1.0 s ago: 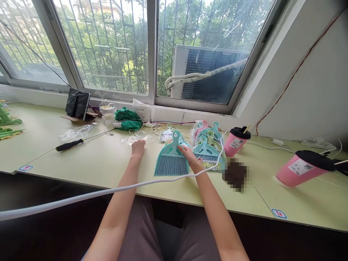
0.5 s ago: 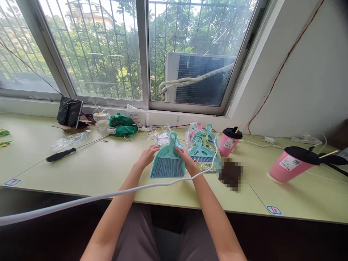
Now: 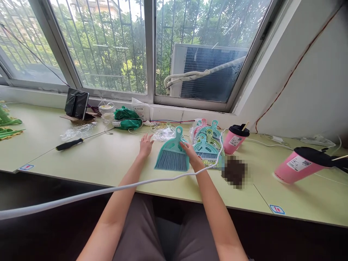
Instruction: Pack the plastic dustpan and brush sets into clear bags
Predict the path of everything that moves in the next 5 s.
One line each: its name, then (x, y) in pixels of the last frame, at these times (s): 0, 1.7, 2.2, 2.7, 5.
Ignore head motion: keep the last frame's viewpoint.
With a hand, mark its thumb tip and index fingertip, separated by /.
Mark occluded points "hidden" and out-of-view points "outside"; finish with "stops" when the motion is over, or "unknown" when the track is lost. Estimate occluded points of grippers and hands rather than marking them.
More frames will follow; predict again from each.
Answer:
teal dustpan and brush set: (173, 154) hidden (170, 156) (166, 144) (149, 132)
clear plastic bag: (161, 135) (163, 130) (166, 130) hidden (126, 140)
left hand: (153, 141)/(153, 135) (157, 135)/(156, 134) (166, 140)/(166, 134) (161, 137)/(161, 135) (148, 137)/(144, 134)

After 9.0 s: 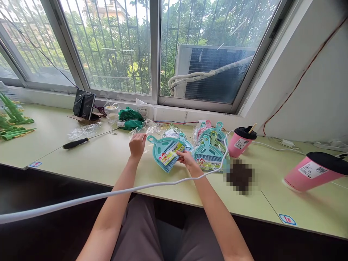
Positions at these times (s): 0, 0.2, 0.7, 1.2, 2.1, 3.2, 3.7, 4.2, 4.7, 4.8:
teal dustpan and brush set: (166, 152) (166, 151) (171, 145) (171, 143) (168, 148) (164, 146) (180, 137) (178, 137) stops
clear plastic bag: (144, 133) (153, 134) (160, 129) (163, 129) (164, 140) (165, 142) (180, 130) (178, 131) stops
yellow printed label card: (171, 154) (170, 152) (172, 148) (173, 148) (170, 150) (178, 145) (181, 143) (180, 143) (173, 145) (173, 146)
left hand: (146, 136)/(148, 136) (153, 139)/(156, 139) (160, 142)/(164, 140) (161, 142)/(163, 137) (169, 138)/(169, 132) (176, 143)/(182, 140) (171, 138)/(169, 134) (175, 143)/(166, 131) (170, 145)/(167, 136) (169, 146)/(167, 137)
right hand: (174, 151)/(178, 152) (173, 151)/(176, 151) (175, 149)/(178, 150) (177, 147)/(178, 148) (174, 147)/(175, 148) (174, 148)/(177, 149) (187, 144)/(188, 142) (186, 144)/(187, 142) (184, 143)/(189, 137) (183, 144)/(192, 136)

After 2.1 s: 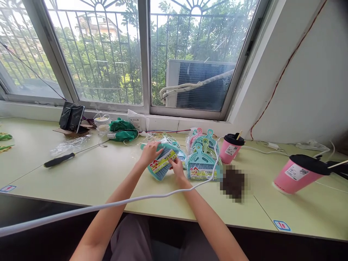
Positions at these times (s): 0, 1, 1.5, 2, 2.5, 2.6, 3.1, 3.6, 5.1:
teal dustpan and brush set: (161, 159) (157, 158) (172, 147) (170, 147) (167, 148) (168, 148) (166, 152) (173, 151) (176, 150)
clear plastic bag: (156, 152) (157, 153) (171, 140) (169, 141) (168, 142) (168, 143) (166, 146) (174, 144) (177, 145)
yellow printed label card: (163, 162) (170, 156) (174, 153) (173, 153) (166, 156) (166, 157) (165, 160) (172, 157) (178, 154)
left hand: (161, 148)/(162, 142) (169, 154)/(175, 150) (163, 149)/(162, 145) (167, 155)/(158, 142) (162, 156)/(159, 147) (162, 157)/(159, 148) (159, 157)/(159, 147) (156, 151)/(160, 154) (167, 152)/(167, 152)
right hand: (167, 158)/(168, 158) (167, 159)/(170, 160) (180, 154)/(180, 151) (179, 154)/(180, 152) (176, 154)/(181, 146) (176, 154)/(184, 145) (172, 160)/(181, 146) (177, 159)/(181, 152) (179, 157)/(181, 151)

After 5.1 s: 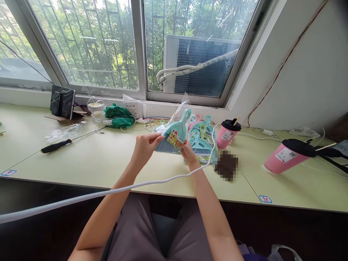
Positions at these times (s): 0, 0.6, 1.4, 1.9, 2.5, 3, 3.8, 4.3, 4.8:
teal dustpan and brush set: (173, 136) (169, 135) (169, 137) (168, 136) (170, 135) (170, 135) (171, 135) (168, 138) (167, 142)
clear plastic bag: (174, 130) (169, 130) (169, 132) (168, 131) (171, 130) (171, 131) (171, 129) (168, 134) (166, 137)
yellow printed label card: (175, 140) (172, 139) (173, 136) (173, 135) (176, 133) (177, 134) (178, 132) (173, 137) (172, 139)
left hand: (164, 136)/(164, 136) (159, 133)/(156, 135) (158, 141)/(155, 138) (155, 140)/(153, 131) (158, 139)/(158, 140) (161, 142)/(158, 141) (152, 140)/(153, 140) (137, 126)/(130, 120) (159, 147)/(155, 136)
right hand: (176, 142)/(178, 137) (177, 141)/(179, 135) (176, 142)/(179, 136) (176, 140)/(180, 134) (179, 138)/(183, 133) (180, 138)/(183, 133) (181, 137)/(183, 132) (178, 140)/(179, 137) (176, 141)/(180, 137)

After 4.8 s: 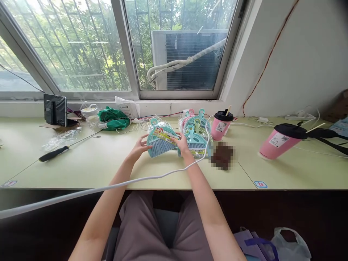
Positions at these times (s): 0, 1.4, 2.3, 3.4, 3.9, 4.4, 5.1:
teal dustpan and brush set: (162, 139) (158, 141) (155, 134) (158, 136) (159, 134) (155, 137) (154, 143)
clear plastic bag: (160, 135) (158, 138) (153, 129) (156, 133) (157, 131) (154, 136) (154, 143)
yellow printed label card: (166, 136) (159, 147) (157, 137) (158, 140) (158, 141) hidden hidden
left hand: (153, 145)/(149, 134) (155, 145)/(145, 136) (150, 142)/(134, 129) (156, 129)/(153, 128) (155, 128)/(153, 130) (148, 137)/(151, 136) (149, 142)/(150, 137)
right hand: (170, 138)/(174, 133) (168, 143)/(170, 140) (163, 137)/(166, 137) (162, 138)/(165, 139) (163, 139)/(163, 140) (164, 143)/(157, 141) (157, 148)/(154, 149)

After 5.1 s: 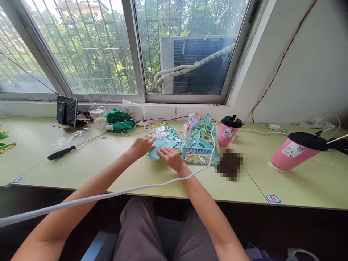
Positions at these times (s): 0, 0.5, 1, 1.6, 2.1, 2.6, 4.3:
left hand: (154, 146)/(155, 141) (156, 140)/(156, 142) (163, 145)/(168, 140) (162, 145)/(166, 151) (159, 142)/(161, 149) (158, 142)/(163, 148) (152, 152)/(154, 157)

